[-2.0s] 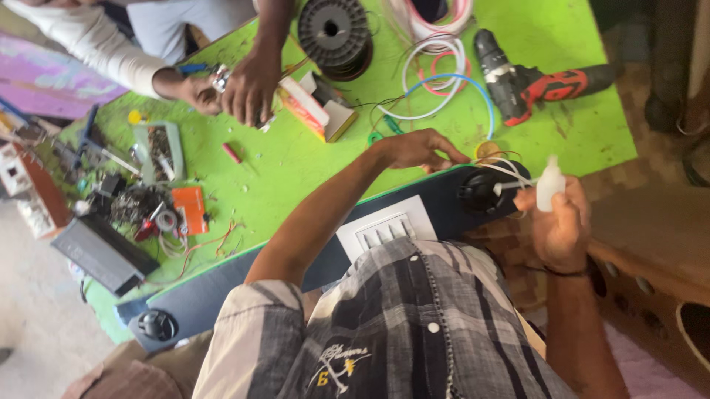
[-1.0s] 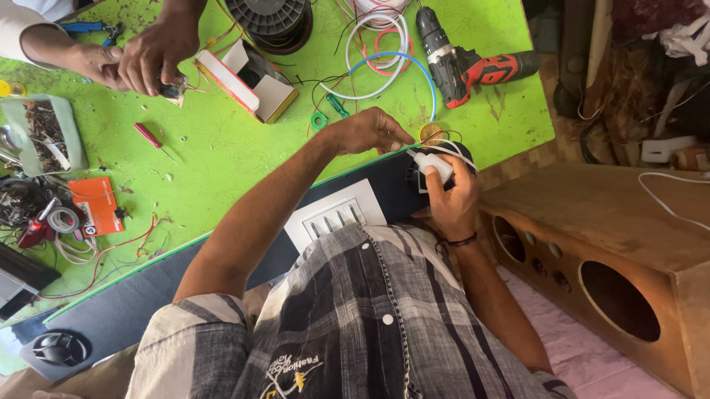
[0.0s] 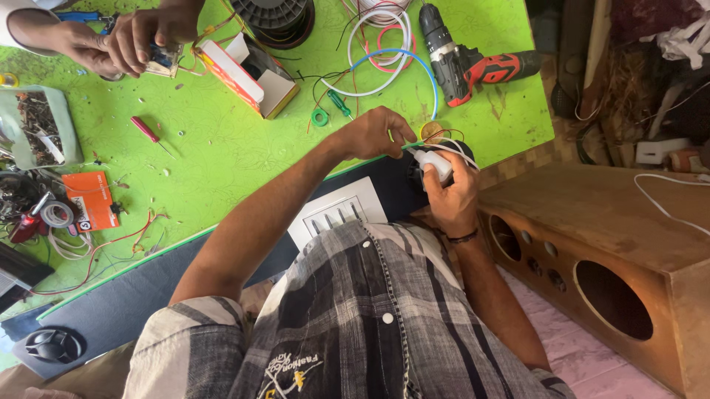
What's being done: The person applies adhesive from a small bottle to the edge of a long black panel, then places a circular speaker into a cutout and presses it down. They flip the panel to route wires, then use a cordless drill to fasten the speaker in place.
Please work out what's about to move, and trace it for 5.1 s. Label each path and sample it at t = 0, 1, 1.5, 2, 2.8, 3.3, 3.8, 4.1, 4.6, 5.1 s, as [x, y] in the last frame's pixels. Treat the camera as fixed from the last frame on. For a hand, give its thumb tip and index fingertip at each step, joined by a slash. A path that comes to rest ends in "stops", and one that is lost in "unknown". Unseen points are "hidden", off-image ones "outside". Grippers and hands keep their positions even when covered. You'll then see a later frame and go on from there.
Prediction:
small white glue bottle: [434, 165] [429, 163] [434, 165] [428, 163] [440, 157] [494, 137] [491, 128] stops
left hand: [398, 155]/[410, 140] [397, 156]/[404, 141] [395, 156]/[402, 141] [396, 158]/[402, 141] [396, 156]/[402, 142] [395, 155]/[408, 140] [400, 153]/[410, 139] [401, 153]/[400, 135] [386, 165]/[392, 149] [391, 165]/[393, 146]
right hand: [427, 165]/[434, 151] [422, 165]/[429, 152] [430, 165]/[436, 155] [421, 162]/[428, 151] [442, 161]/[442, 153] [488, 131]/[499, 124] [499, 145]/[516, 132] [417, 156]/[415, 139] [423, 157]/[422, 143] [412, 178]/[423, 135]

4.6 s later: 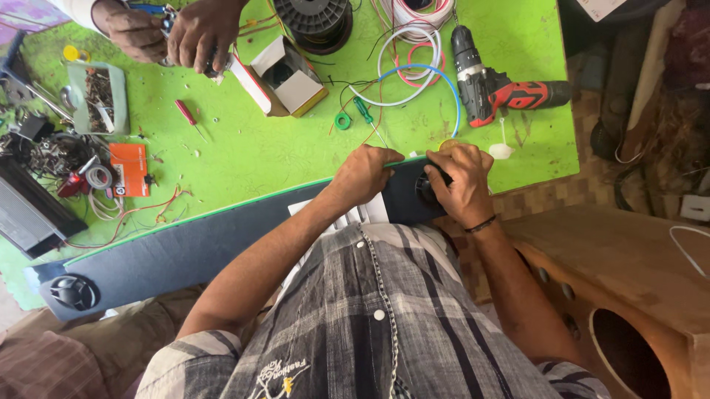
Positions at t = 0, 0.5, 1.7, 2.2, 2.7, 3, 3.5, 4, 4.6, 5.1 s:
long black speaker panel with switch plate: [264, 231] [258, 229] [257, 229] [254, 224] [253, 228] [251, 223] [250, 231] [259, 235] stops
left hand: [391, 172]/[400, 158] [397, 174]/[401, 155] [426, 225]/[409, 147] [422, 215]/[410, 140] [424, 210]/[411, 141] [421, 205]/[407, 144] [417, 183]/[409, 149] [425, 220]/[407, 153] [424, 226]/[408, 156] [420, 218]/[402, 151]
right hand: [427, 169]/[428, 155] [415, 189]/[430, 148] [423, 177]/[443, 148] [423, 169]/[444, 144] [427, 176]/[446, 142] [424, 175]/[440, 142] [423, 181]/[440, 148] [420, 187]/[441, 154] [422, 192]/[443, 158] [425, 195]/[444, 161]

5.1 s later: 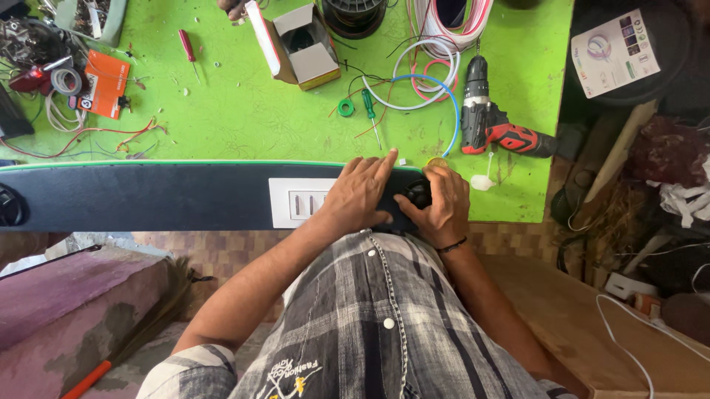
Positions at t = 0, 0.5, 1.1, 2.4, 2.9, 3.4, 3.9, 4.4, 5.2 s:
small white glue bottle: [481, 182] [481, 182] [481, 182] [481, 182] [486, 189] [478, 215] [473, 205] [451, 198] [443, 189]
left hand: [389, 219]/[390, 151] [389, 188]/[394, 167] [399, 175]/[399, 164] [405, 173]/[420, 173] [421, 173]/[414, 169] [419, 173]/[408, 169] [422, 173]/[415, 166] [417, 157]/[420, 165] [420, 156]/[422, 166]
right hand: [399, 199]/[425, 171] [398, 202]/[425, 174] [397, 198]/[425, 171] [466, 199]/[493, 183] [475, 185]/[486, 178] [466, 227]/[485, 208] [467, 216]/[479, 197] [454, 204]/[453, 191] [438, 189]/[448, 177]

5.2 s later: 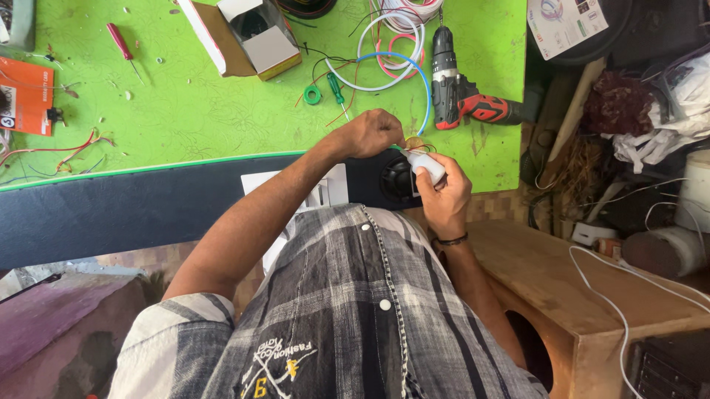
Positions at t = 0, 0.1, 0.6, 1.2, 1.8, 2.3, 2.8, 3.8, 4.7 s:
small white glue bottle: [426, 166] [424, 166] [427, 162] [422, 163] [419, 163] [437, 157] [430, 151] [443, 140] [468, 152]
left hand: [397, 136]/[400, 146] [396, 137]/[400, 146] [397, 135]/[400, 143] [398, 140]/[399, 144] [399, 140]/[398, 143] [400, 139]/[397, 141] [399, 139]/[396, 143] [398, 138]/[396, 141] [386, 146]/[390, 143]
right hand: [420, 167]/[428, 154] [418, 168]/[427, 154] [420, 162]/[428, 155] [417, 171]/[427, 153] [412, 169]/[420, 150] [437, 157]/[436, 151] [428, 150]/[427, 147] [448, 141]/[441, 138] [459, 150]/[476, 142]

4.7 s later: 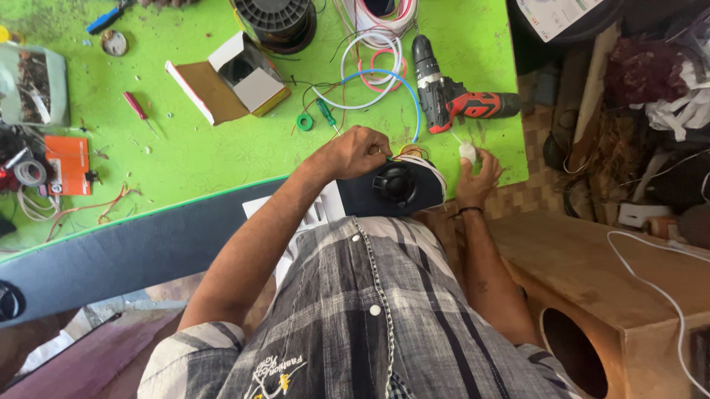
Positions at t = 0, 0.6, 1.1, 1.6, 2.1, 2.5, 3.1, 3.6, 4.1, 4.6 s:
left hand: [380, 158]/[385, 155] [376, 159]/[383, 155] [373, 155]/[381, 153] [366, 161]/[380, 149] [368, 161]/[381, 152] [373, 164]/[379, 159] [384, 175]/[378, 172] [359, 160]/[344, 156] [213, 247]/[194, 219] [211, 274]/[190, 263]
right hand: [461, 151]/[476, 140] [477, 162]/[497, 153] [394, 177]/[396, 155] [398, 175]/[390, 157] [395, 178]/[394, 152] [396, 185]/[392, 164] [405, 184]/[398, 171] [415, 169]/[413, 159] [425, 199]/[434, 173] [424, 208]/[434, 189]

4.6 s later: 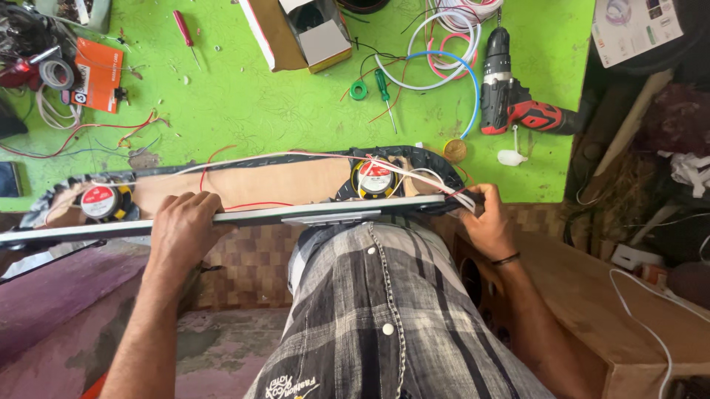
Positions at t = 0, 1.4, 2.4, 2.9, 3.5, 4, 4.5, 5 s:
long black speaker panel with switch plate: [250, 197] [266, 177] [254, 173] [233, 177] [233, 173] [217, 183] [201, 186] [194, 173]
left hand: [232, 230]/[214, 214] [401, 186]/[422, 178] [312, 183]/[306, 164] [184, 220]/[173, 197] [179, 218]/[172, 200] [152, 193]/[143, 186] [146, 161]/[140, 163] [163, 137]/[154, 137]
right hand: [457, 208]/[473, 192] [459, 231]/[449, 216] [421, 199]/[421, 190] [389, 224]/[397, 203] [388, 222]/[389, 203] [391, 198]/[390, 189] [387, 162]/[399, 163] [378, 109]/[385, 102]

